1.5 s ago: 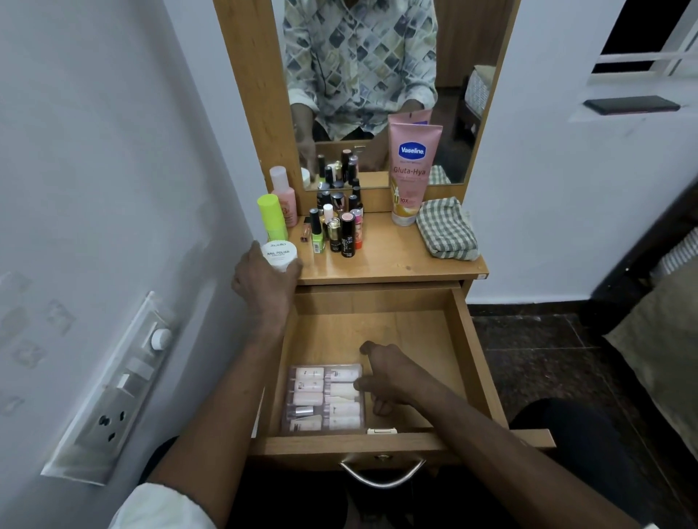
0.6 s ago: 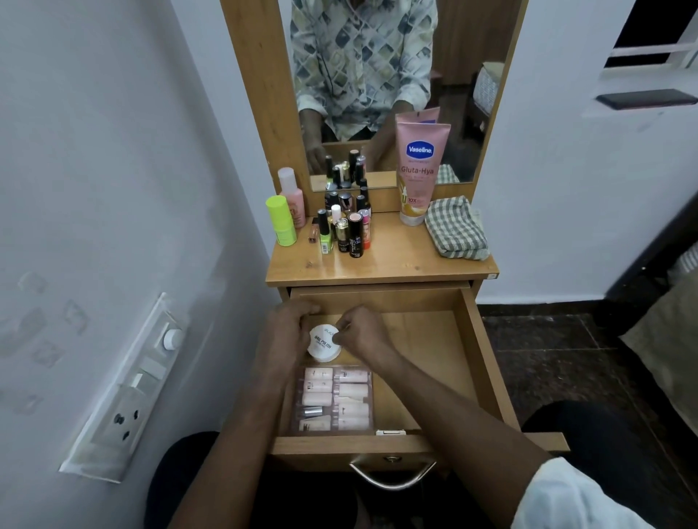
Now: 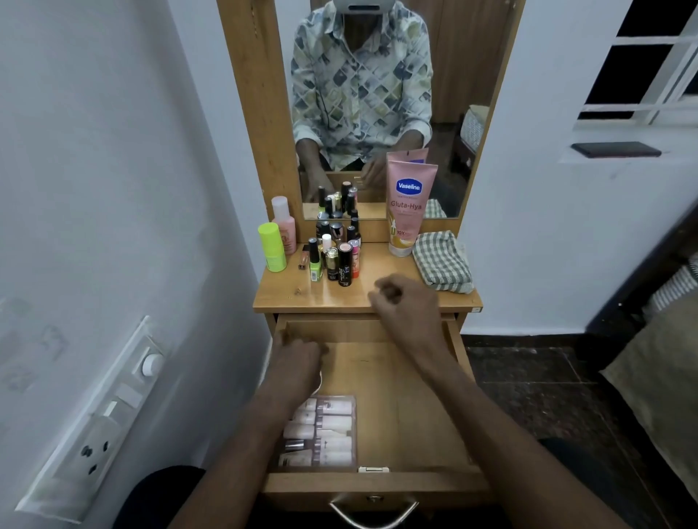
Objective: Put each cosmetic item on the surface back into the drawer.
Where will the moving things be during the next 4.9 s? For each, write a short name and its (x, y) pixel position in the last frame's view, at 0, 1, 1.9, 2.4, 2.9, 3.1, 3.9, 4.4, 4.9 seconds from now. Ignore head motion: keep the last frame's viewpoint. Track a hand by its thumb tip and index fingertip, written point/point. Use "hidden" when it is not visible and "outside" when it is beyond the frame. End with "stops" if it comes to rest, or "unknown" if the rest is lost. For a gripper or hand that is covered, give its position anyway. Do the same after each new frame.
pink Vaseline tube: (407, 207) (398, 343) (425, 432) (445, 444) (423, 403) stops
green nail polish with black cap: (315, 262) (315, 262) (315, 262) (315, 262) (314, 258) (307, 260) (297, 318) (309, 322) (318, 330)
black nail polish with pink top: (345, 265) (345, 265) (345, 265) (345, 265) (345, 265) (345, 265) (346, 263) (352, 260) (363, 293)
left hand: (318, 356)/(322, 359) (353, 332)/(361, 343) (335, 364)/(341, 351) (319, 335)/(323, 338) (324, 269)/(309, 250) (321, 264)/(311, 256) (308, 324)/(304, 316) (318, 329)/(315, 317) (332, 341)/(324, 332)
right hand: (376, 286)/(379, 277) (411, 318)/(408, 323) (400, 390)/(404, 370) (400, 388)/(392, 357) (382, 363)/(379, 357) (382, 358)/(378, 354) (333, 268)/(361, 262) (336, 266)/(362, 255) (352, 307)/(361, 292)

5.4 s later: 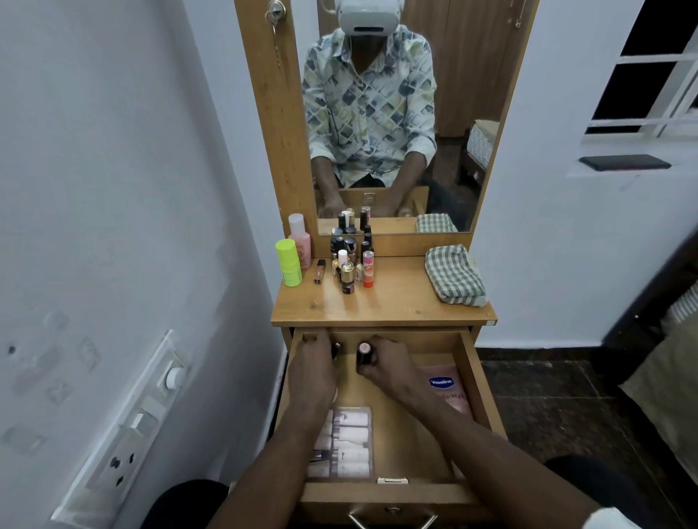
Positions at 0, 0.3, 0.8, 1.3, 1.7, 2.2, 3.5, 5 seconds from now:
green nail polish with black cap: (335, 350) (328, 351) (318, 352) (307, 353) stops
black nail polish with pink top: (364, 356) (343, 355) (324, 349) stops
gold-capped nail polish: (347, 279) (347, 279) (347, 279) (347, 279) (349, 274) (360, 306) (339, 348) hidden
pink and orange lip balm: (369, 269) (369, 269) (369, 269) (369, 269) (364, 264) (381, 298) (353, 349) (356, 350)
left hand: (326, 354)/(329, 342) (318, 349)/(318, 345) (314, 345)/(315, 344) (355, 286)/(339, 279) (359, 281)/(347, 275) (370, 319)/(364, 317) (337, 365)/(339, 366) (351, 273)/(336, 266)
right hand: (361, 368)/(366, 364) (348, 369)/(348, 364) (332, 356)/(330, 366) (376, 284)/(382, 273) (363, 274)/(368, 270) (376, 315)/(377, 314) (361, 361)/(358, 363) (358, 270)/(369, 257)

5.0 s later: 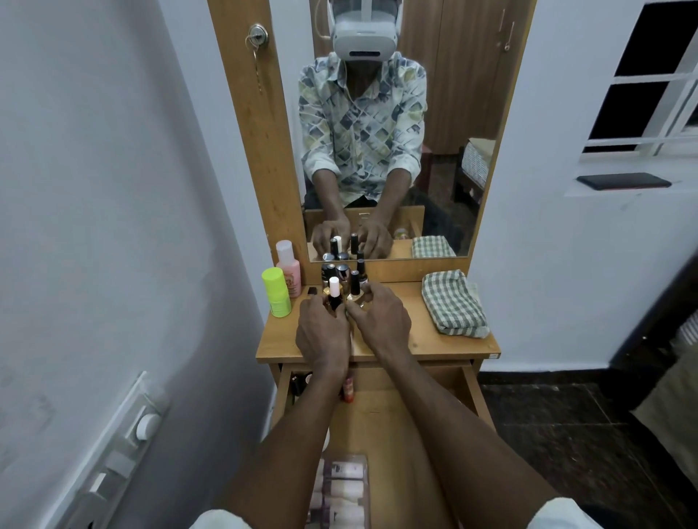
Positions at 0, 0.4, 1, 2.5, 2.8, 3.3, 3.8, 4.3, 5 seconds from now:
dark nail polish with white cap: (335, 293) (337, 293) (337, 303) (366, 390) (364, 384) stops
clear nail polish with black cap: (356, 289) (351, 292) (354, 299) (390, 389) (385, 386) stops
yellow nail polish with black cap: (327, 286) (327, 286) (327, 286) (327, 286) (327, 286) (327, 286) (327, 286) (337, 287) (370, 355)
dark polish bottle with white label: (361, 268) (361, 268) (361, 268) (361, 268) (361, 268) (361, 268) (361, 268) (361, 274) (399, 354)
left hand: (343, 303)/(328, 296) (338, 312)/(329, 296) (340, 310)/(333, 299) (353, 409)/(352, 407) (365, 401)/(364, 403) (365, 400)/(373, 403) (342, 309)/(323, 297) (337, 294)/(329, 286) (371, 371)/(365, 367)
right hand: (350, 300)/(362, 285) (346, 307)/(353, 287) (345, 316)/(343, 300) (391, 402)/(396, 401) (390, 403)/(389, 401) (392, 396)/(391, 402) (370, 313)/(375, 299) (354, 282)/(365, 278) (394, 364)/(396, 351)

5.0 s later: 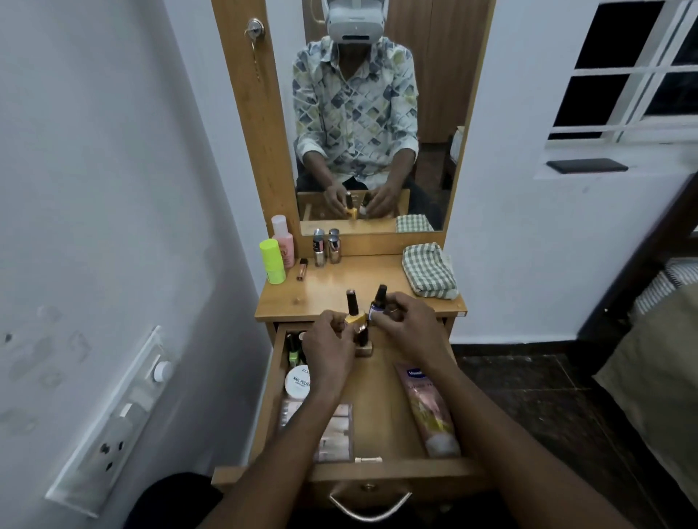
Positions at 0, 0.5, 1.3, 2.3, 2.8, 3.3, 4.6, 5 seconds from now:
yellow nail polish with black cap: (354, 313) (388, 348) (386, 344) (384, 341) stops
dark polish bottle with white label: (377, 305) (404, 340) (404, 346) hidden hidden hidden (401, 341) (401, 341)
silver-capped cosmetic bottle: (320, 249) (320, 249) (320, 249) (320, 249) (319, 248) (330, 254) (326, 350) (328, 352)
silver-capped cosmetic bottle: (335, 247) (335, 247) (335, 247) (335, 247) (335, 249) (343, 258) (343, 354) (343, 354)
left hand: (355, 327)/(351, 324) (372, 362)/(382, 354) (373, 356)/(379, 356) (350, 327)/(358, 332) (322, 264)/(318, 258) (332, 260)/(327, 250) (326, 364)/(327, 361) (328, 342)/(330, 343)
right hand: (374, 319)/(377, 309) (406, 350)/(400, 350) (418, 336)/(410, 340) (373, 307)/(367, 300) (335, 265)/(337, 252) (339, 265)/(341, 257) (350, 364)/(350, 367) (356, 343)/(352, 353)

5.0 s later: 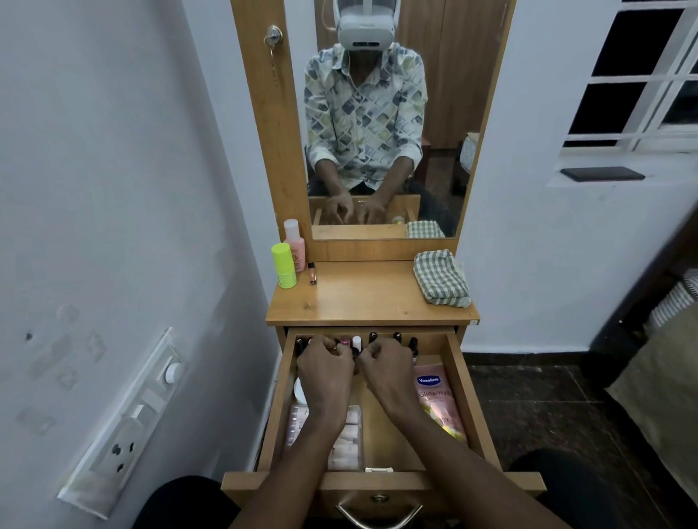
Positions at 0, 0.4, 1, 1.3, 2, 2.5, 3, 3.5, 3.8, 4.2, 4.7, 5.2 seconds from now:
small brown lip gloss tube: (312, 274) (312, 274) (326, 275) (362, 351) (336, 386) stops
neon green bottle: (284, 266) (284, 266) (284, 266) (284, 266) (284, 266) (284, 266) (283, 263) (382, 348) (385, 364) (373, 360) stops
left hand: (338, 347)/(341, 347) (315, 307)/(319, 310) (328, 311)/(315, 304) (324, 319)/(322, 313) (325, 321)/(322, 310) (325, 307)/(316, 303) (296, 274)/(277, 273) (378, 372)/(374, 358) (344, 354)/(353, 349) (341, 346)/(347, 343) (314, 287)/(306, 279) (309, 259)/(291, 254)
right hand: (366, 349)/(362, 358) (327, 284)/(331, 285) (331, 281)/(339, 287) (362, 352)/(370, 363) (330, 390)/(341, 388) (344, 380)/(346, 390) (385, 366)/(382, 373) (372, 360)/(378, 346) (375, 373)/(385, 360) (378, 372)/(384, 364) (399, 358)/(395, 359) (401, 354)/(396, 354)

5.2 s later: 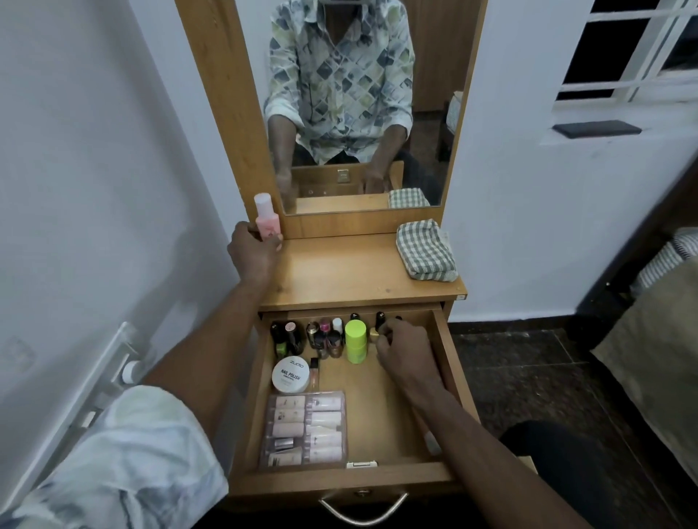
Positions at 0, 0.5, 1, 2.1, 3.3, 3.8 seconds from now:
pink bottle with pale cap: (267, 220) (368, 315) (367, 415) (353, 438) stops
left hand: (281, 237)/(260, 232) (371, 336)/(360, 321) (326, 394)/(333, 373) (357, 426)/(366, 373) (294, 398)/(303, 373) (287, 395)/(300, 375)
right hand: (385, 334)/(380, 334) (371, 323)/(369, 309) (363, 409)/(375, 396) (414, 406)/(408, 384) (391, 388)/(388, 371) (374, 356)/(359, 313)

